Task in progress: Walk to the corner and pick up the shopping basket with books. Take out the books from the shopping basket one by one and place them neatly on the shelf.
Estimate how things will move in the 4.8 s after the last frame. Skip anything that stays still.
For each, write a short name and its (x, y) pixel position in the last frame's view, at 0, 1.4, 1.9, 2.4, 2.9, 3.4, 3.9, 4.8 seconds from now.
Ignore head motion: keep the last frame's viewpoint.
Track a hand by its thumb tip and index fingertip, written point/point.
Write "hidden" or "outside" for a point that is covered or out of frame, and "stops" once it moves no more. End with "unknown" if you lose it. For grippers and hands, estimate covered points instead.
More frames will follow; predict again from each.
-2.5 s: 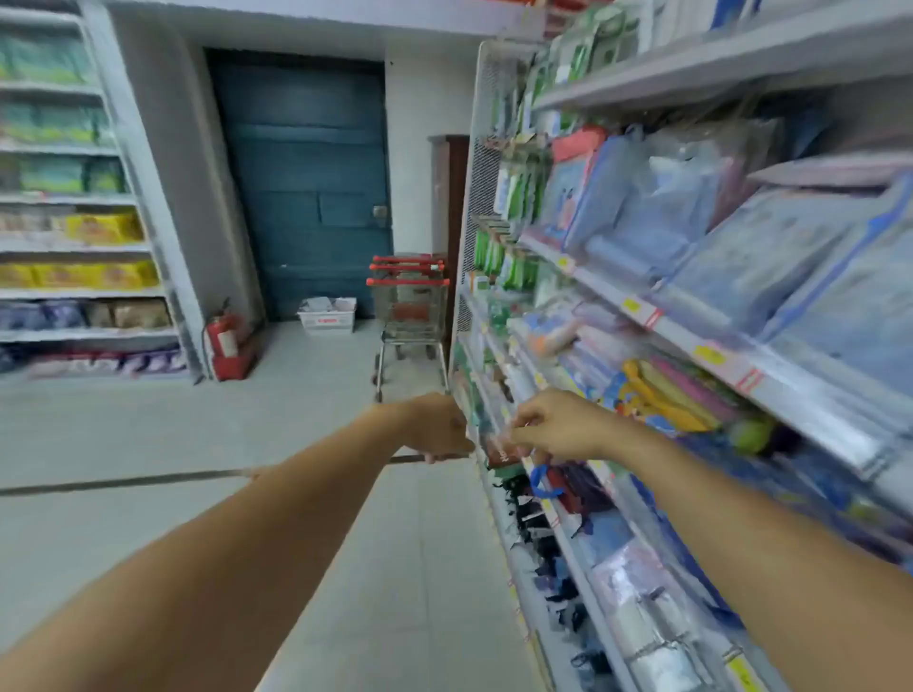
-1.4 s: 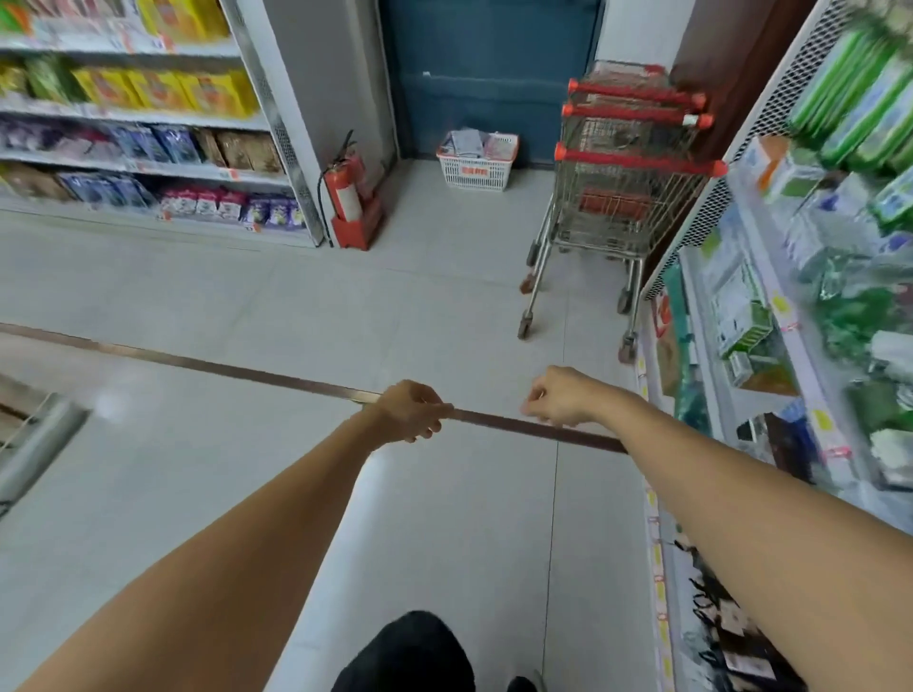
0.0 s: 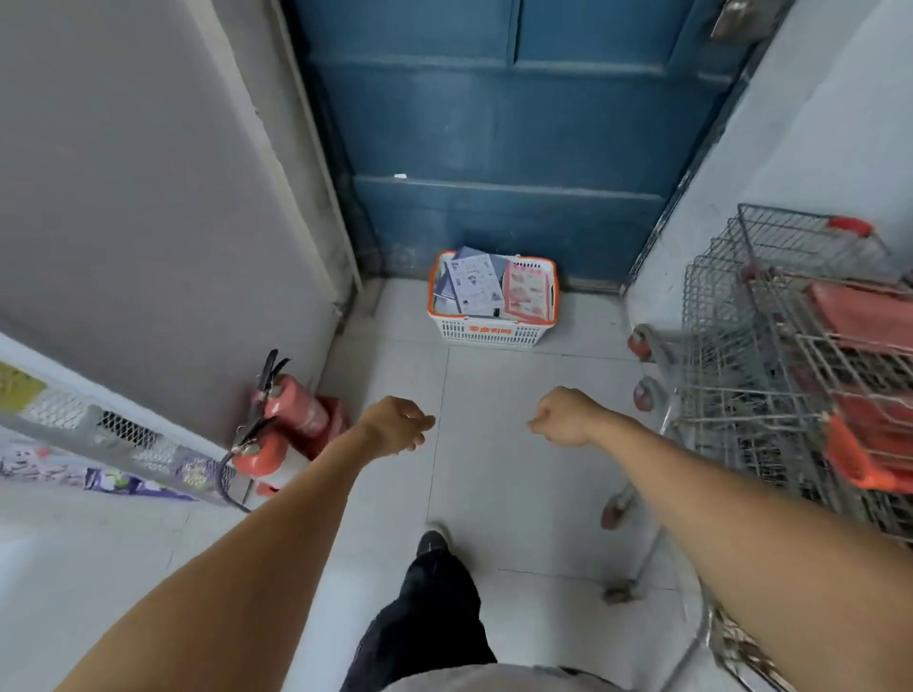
white shopping basket with orange handles: (492, 302) hidden hidden (506, 323) (515, 422) (502, 677) outside hidden
white notebook with purple witch cartoons: (475, 284) hidden hidden (488, 297) (526, 380) (563, 658) outside hidden
pink dessert-pattern notebook: (526, 291) hidden hidden (548, 327) (521, 470) outside outside hidden
light blue cloud notebook: hidden hidden hidden (536, 256) (593, 402) outside outside hidden

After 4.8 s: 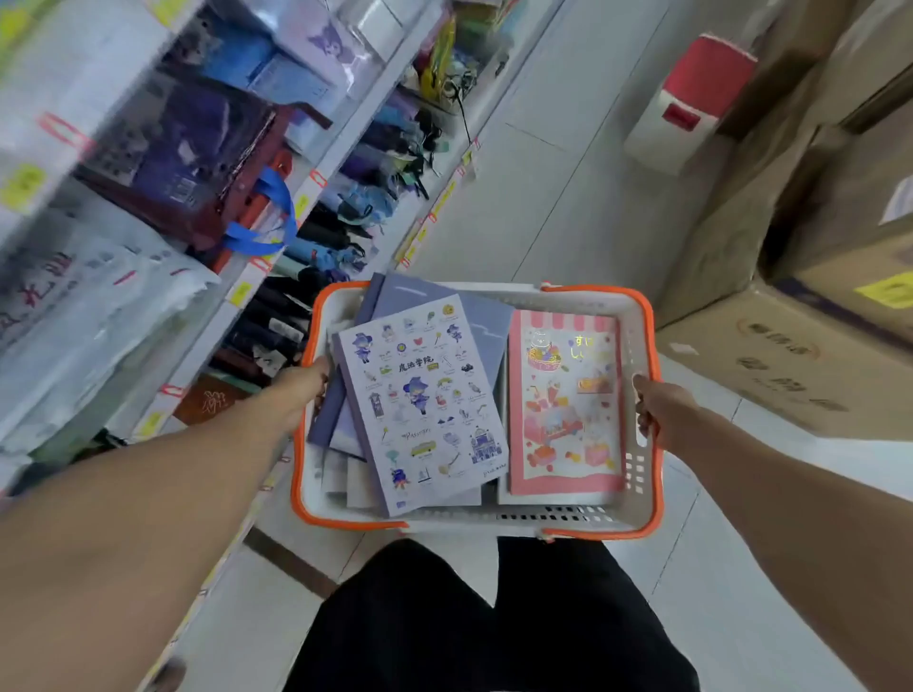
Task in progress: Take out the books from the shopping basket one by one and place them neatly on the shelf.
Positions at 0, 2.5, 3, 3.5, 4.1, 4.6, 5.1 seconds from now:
white shopping basket with orange handles: (479, 411) (585, 79) (560, 147) (547, 162) (553, 158) stops
white notebook with purple witch cartoons: (422, 402) (580, 33) (566, 96) (556, 103) (556, 108) (556, 106) (545, 42)
pink dessert-pattern notebook: (565, 404) outside (579, 36) (564, 65) (567, 59) (568, 60) (576, 26)
light blue cloud notebook: (449, 311) (520, 30) (520, 95) (510, 99) stops
right hand: (633, 380)/(639, 398) outside (588, 9)/(590, 12) (575, 28)/(566, 22) (560, 54)/(523, 56) (546, 66)/(529, 55) outside

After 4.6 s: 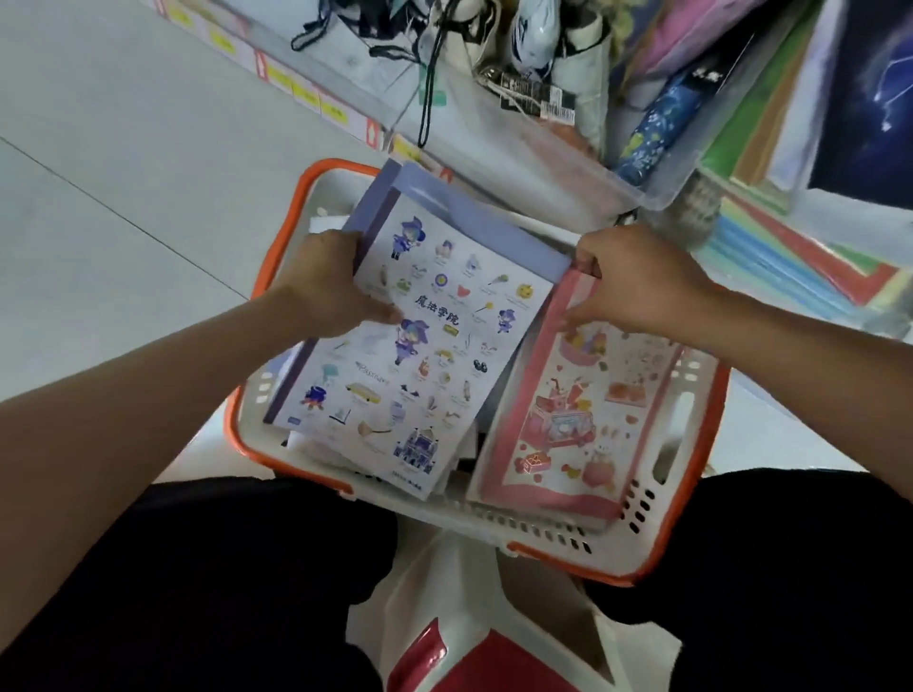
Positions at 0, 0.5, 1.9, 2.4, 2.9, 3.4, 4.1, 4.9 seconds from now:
white notebook with purple witch cartoons: (411, 342) (468, 262) hidden hidden hidden hidden hidden hidden
light blue cloud notebook: (478, 228) (478, 228) (478, 228) (478, 228) (478, 228) (478, 228) (409, 313) (245, 107)
left hand: (403, 322)/(375, 286) (461, 189)/(450, 201) unknown
right hand: (550, 328)/(593, 282) (623, 326)/(658, 323) unknown

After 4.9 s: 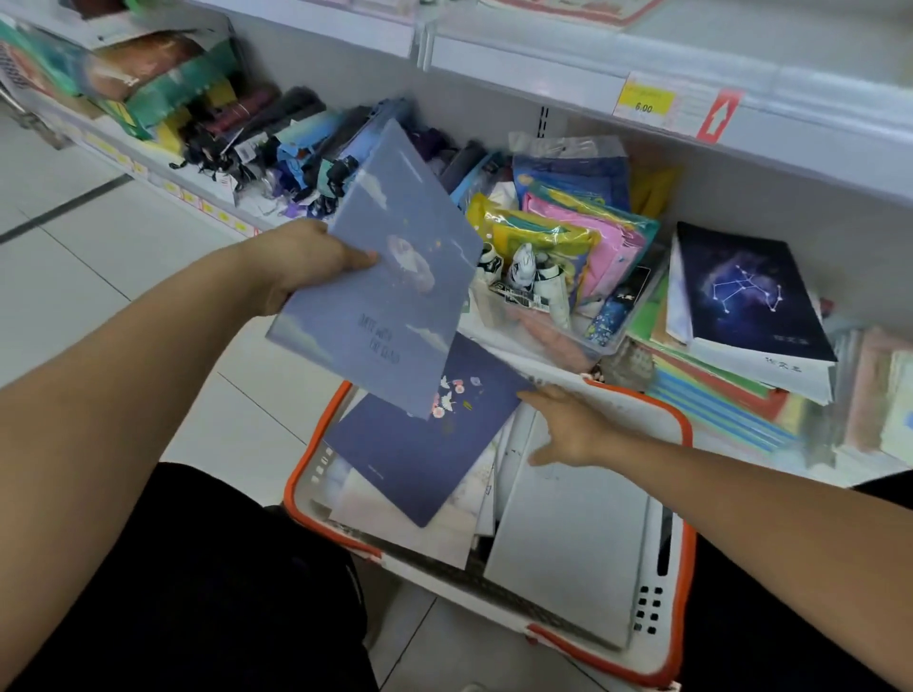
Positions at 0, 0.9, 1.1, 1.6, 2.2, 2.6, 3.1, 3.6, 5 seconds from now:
light blue cloud notebook: (385, 271) (473, 266) (478, 234) (369, 102) hidden hidden hidden hidden hidden
plain white notebook with small doodle: (573, 528) (476, 361) (482, 344) (438, 220) (470, 99) (517, 35) outside outside hidden
dark blue floral notebook: (425, 431) (425, 431) (425, 431) (425, 431) (425, 431) (425, 431) (425, 431) (425, 431) (465, 368)
left hand: (378, 255)/(359, 264) (454, 288)/(460, 310) (464, 246)/(478, 290) (374, 200)/(387, 174) (392, 120)/(392, 98) (420, 91)/(411, 23) (390, 19)/(390, 15) (379, 47)/(386, 45) (419, 309)/(390, 265)
right hand: (524, 461)/(521, 395) (532, 291)/(522, 284) (519, 244)/(512, 236) (526, 128)/(581, 112) (567, 77)/(534, 123) (559, 86)/(565, 62) outside (558, 20)/(616, 21) (550, 307)/(561, 306)

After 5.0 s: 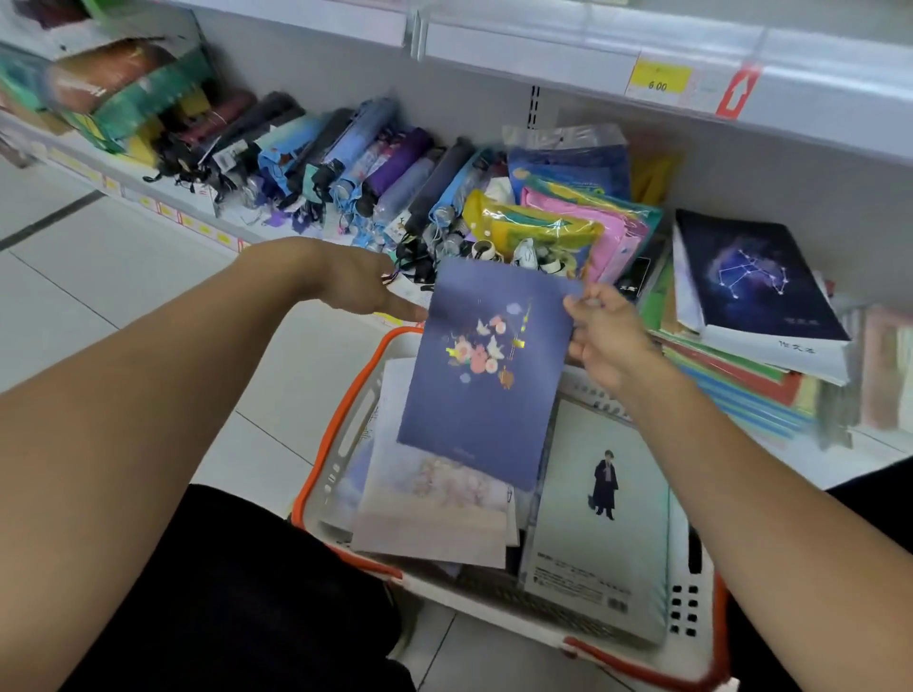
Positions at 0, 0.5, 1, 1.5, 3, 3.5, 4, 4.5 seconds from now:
dark blue floral notebook: (488, 371) (402, 303) (356, 295) (347, 245) (406, 313) (409, 302) (412, 297) (439, 279)
pale green notebook with robed figure: (602, 517) (602, 517) (602, 517) (602, 517) (607, 516) (606, 520) (615, 532) (622, 528)
pastel notebook with house painting: (435, 485) (435, 485) (440, 462) (591, 299) (469, 461) stops
left hand: (432, 311)/(394, 267) (397, 254)/(413, 257) (360, 232)/(360, 235) (297, 192)/(302, 194) (405, 248)/(414, 244) (397, 239)/(406, 238) (393, 234)/(406, 234) (401, 211)/(419, 202)
right hand: (563, 302)/(576, 299) (514, 316)/(503, 343) (485, 426)/(509, 407) (614, 201)/(612, 194) (584, 470)/(595, 407) (574, 449)/(585, 421) (544, 409)/(576, 415) (613, 429)/(611, 408)

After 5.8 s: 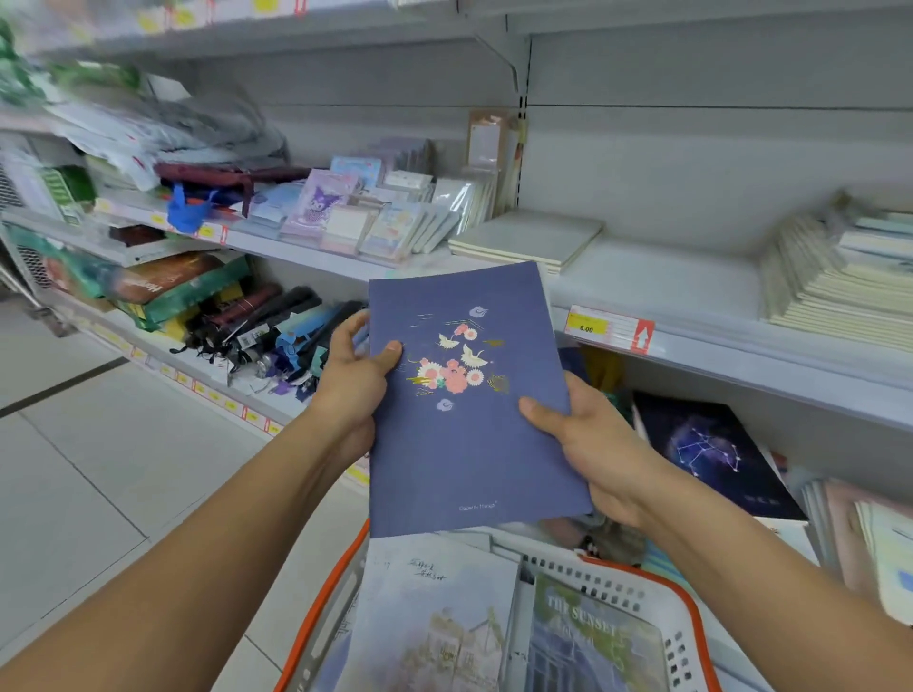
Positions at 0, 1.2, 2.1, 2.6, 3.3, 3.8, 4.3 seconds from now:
dark blue floral notebook: (471, 399) (527, 228) stops
pastel notebook with house painting: (435, 621) (435, 621) (419, 658) (424, 612) (332, 470) (333, 499) (443, 461)
white notebook with flying birds: hidden hidden hidden outside (419, 651) (431, 410) (452, 343)
left hand: (397, 339)/(386, 318) (373, 271)/(394, 288) (404, 440)/(385, 464) (412, 453)/(387, 440) (352, 430)/(332, 416) (366, 406)/(366, 408) (366, 271)/(412, 299)
right hand: (520, 395)/(509, 375) (529, 265)/(554, 264) (429, 586)/(475, 567) (481, 518)/(487, 508) (439, 610)/(471, 599) (496, 353)/(488, 344) (515, 279)/(511, 273)

